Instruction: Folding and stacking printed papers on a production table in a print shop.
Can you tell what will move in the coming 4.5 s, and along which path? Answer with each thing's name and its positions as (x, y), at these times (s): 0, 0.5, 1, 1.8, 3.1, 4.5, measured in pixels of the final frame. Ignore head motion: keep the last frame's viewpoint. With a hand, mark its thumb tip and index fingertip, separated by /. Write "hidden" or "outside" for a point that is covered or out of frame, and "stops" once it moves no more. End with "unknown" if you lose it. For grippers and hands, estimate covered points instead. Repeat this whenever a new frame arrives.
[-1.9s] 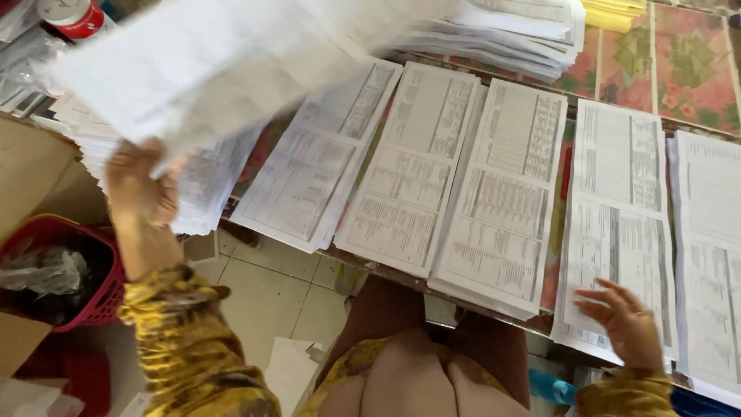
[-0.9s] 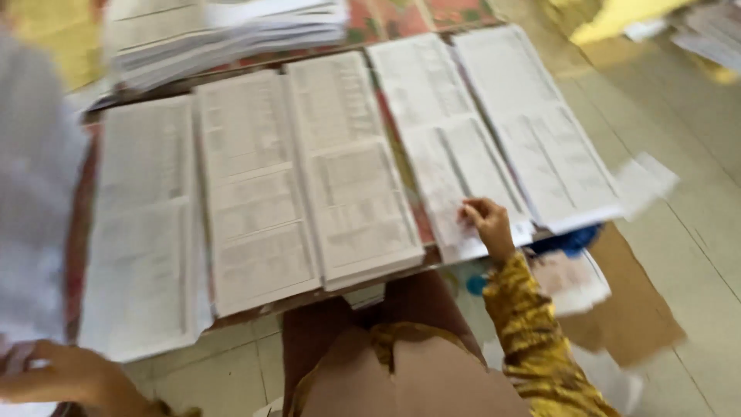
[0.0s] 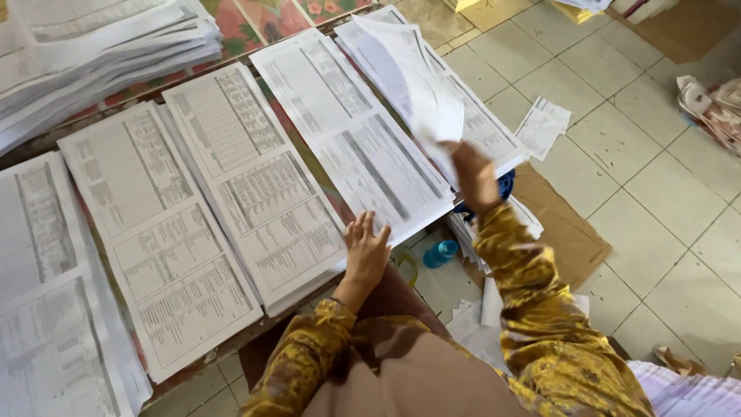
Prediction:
set of printed white sheets: (415, 81) (339, 119) (276, 161) (166, 223) (116, 221) (223, 334)
left hand: (388, 246)/(388, 229) (329, 248)/(317, 227) (277, 293)/(277, 289) (184, 358)/(186, 350) (207, 392)/(200, 359) outside
right hand: (450, 150)/(448, 154) (407, 178)/(392, 158) (298, 289)/(291, 280) (199, 360)/(190, 347) (112, 363)/(69, 364) (329, 180)/(313, 191)

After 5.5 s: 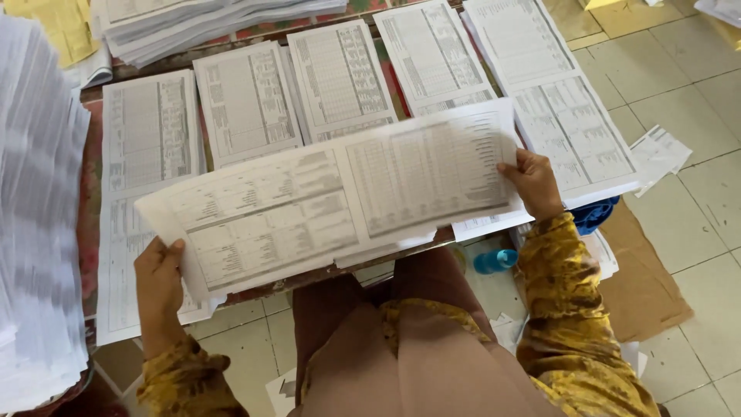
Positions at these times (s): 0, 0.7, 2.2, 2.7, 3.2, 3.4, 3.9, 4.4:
set of printed white sheets: (345, 195) (356, 214) outside hidden hidden hidden hidden hidden
set of printed white sheets: (544, 83) (544, 83) (544, 83) (544, 83) (544, 83) (548, 100) (487, 111) (440, 99)
left hand: (180, 240)/(181, 230) (230, 241)/(217, 235) outside unknown
right hand: (491, 162)/(490, 162) (486, 179)/(486, 163) (468, 176)/(463, 173) (474, 181)/(474, 174) (590, 216)/(584, 199) (611, 188)/(608, 196) (477, 225)/(472, 216) (483, 154)/(469, 141)

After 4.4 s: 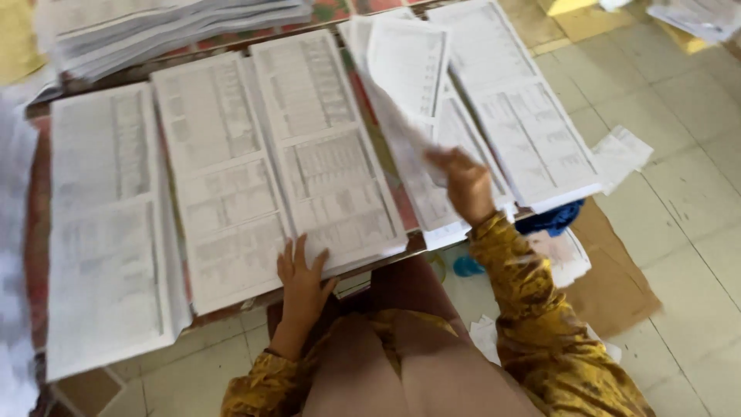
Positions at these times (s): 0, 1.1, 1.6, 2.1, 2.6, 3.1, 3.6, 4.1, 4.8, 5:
set of printed white sheets: (408, 110) (269, 179) (260, 170) (285, 123) (221, 195) (226, 209) (224, 222) (193, 284) (311, 208) (317, 225)
left hand: (336, 274)/(325, 252) (238, 301)/(238, 297) (164, 361)/(137, 336) (144, 309)/(145, 276) (249, 353)/(217, 330) (211, 342)/(231, 319) (216, 352)/(223, 341) outside (107, 313)/(95, 285) (159, 299)/(143, 276)
right hand: (448, 164)/(434, 152) (244, 306)/(237, 291) (280, 194)/(284, 193) (302, 127)/(287, 94) (197, 287)/(147, 296) (229, 343)/(171, 337) (268, 273)/(246, 265) (350, 158)/(315, 189) (483, 169)/(480, 158) (460, 196)/(461, 188)

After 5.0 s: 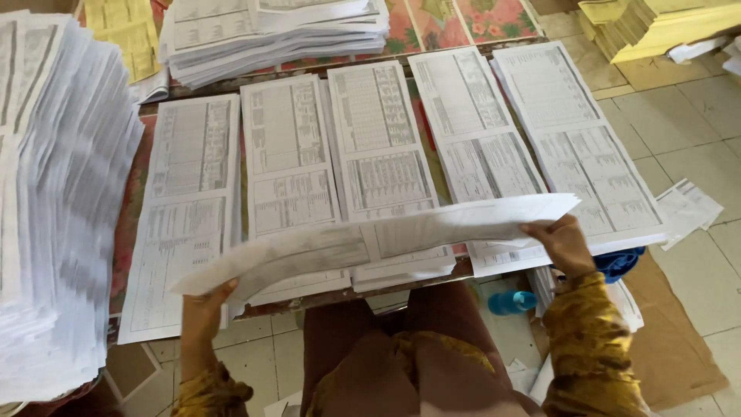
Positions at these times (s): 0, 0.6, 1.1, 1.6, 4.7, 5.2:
set of printed white sheets: (373, 237) (372, 248) (372, 245) (367, 216) hidden hidden
left hand: (235, 282)/(223, 259) (261, 263)/(242, 262) (259, 260)/(242, 262) (222, 250)/(226, 233) (36, 334)/(9, 347) (447, 254)/(447, 224)
right hand: (524, 226)/(524, 218) (507, 224)/(518, 202) (497, 221)/(502, 204) (518, 202)/(519, 195) (497, 223)/(495, 218) (615, 254)/(611, 243)

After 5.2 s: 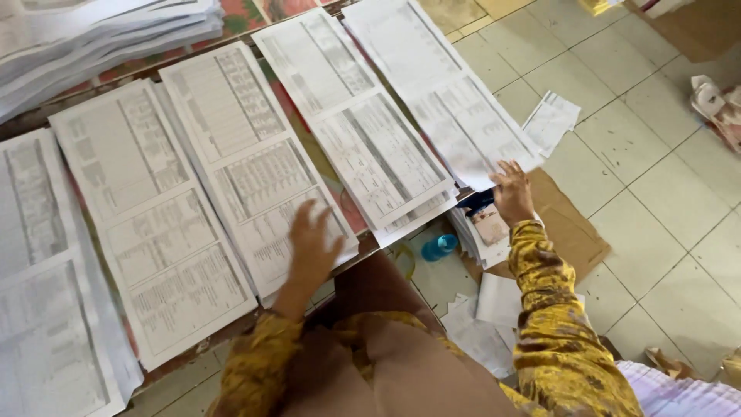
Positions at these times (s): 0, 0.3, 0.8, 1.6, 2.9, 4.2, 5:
set of printed white sheets: (438, 88) (428, 76) (356, 128) (269, 165) (214, 183) (139, 266) (116, 319)
left hand: (344, 238)/(332, 209) (397, 242)/(390, 214) (356, 233)/(359, 213) (257, 290)/(235, 272) outside outside/(172, 379) outside
right hand: (495, 183)/(489, 174) (475, 135)/(474, 149) (416, 199)/(405, 188) (322, 231)/(307, 230) (254, 182)/(255, 169) (203, 396)/(131, 402) (271, 192)/(248, 224)

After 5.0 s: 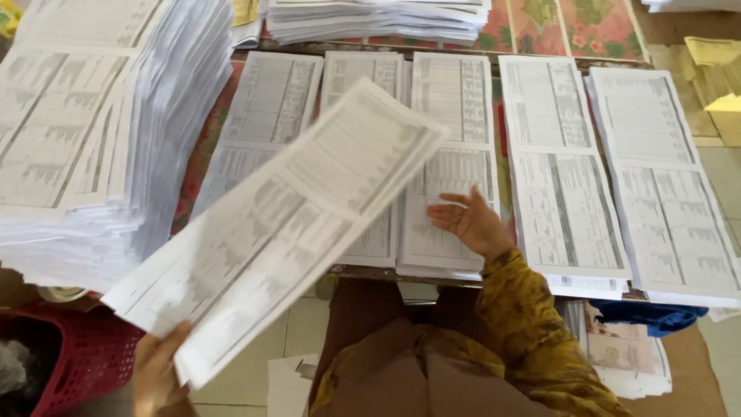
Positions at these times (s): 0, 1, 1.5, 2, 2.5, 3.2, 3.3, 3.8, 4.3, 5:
set of printed white sheets: (301, 208) (473, 207) (450, 233) (438, 232) (459, 199) (438, 216) (403, 184) (18, 74) (80, 65) (135, 45)
left hand: (186, 336)/(190, 325) (324, 219)/(310, 216) (329, 213)/(320, 212) (319, 208)/(311, 213) (304, 200)/(310, 187) (272, 235)/(282, 224) (232, 237)/(243, 223) (18, 200)/outside (37, 198)/(16, 178) (374, 218)/(379, 199)
right hand: (476, 184)/(438, 198) (608, 245)/(608, 235) (585, 246)/(601, 228) (572, 241)/(579, 228) (635, 238)/(646, 267) (627, 205)/(609, 196) (644, 182)/(620, 180) (575, 235)/(568, 231) (572, 234)/(567, 233) (678, 293)/(697, 251)

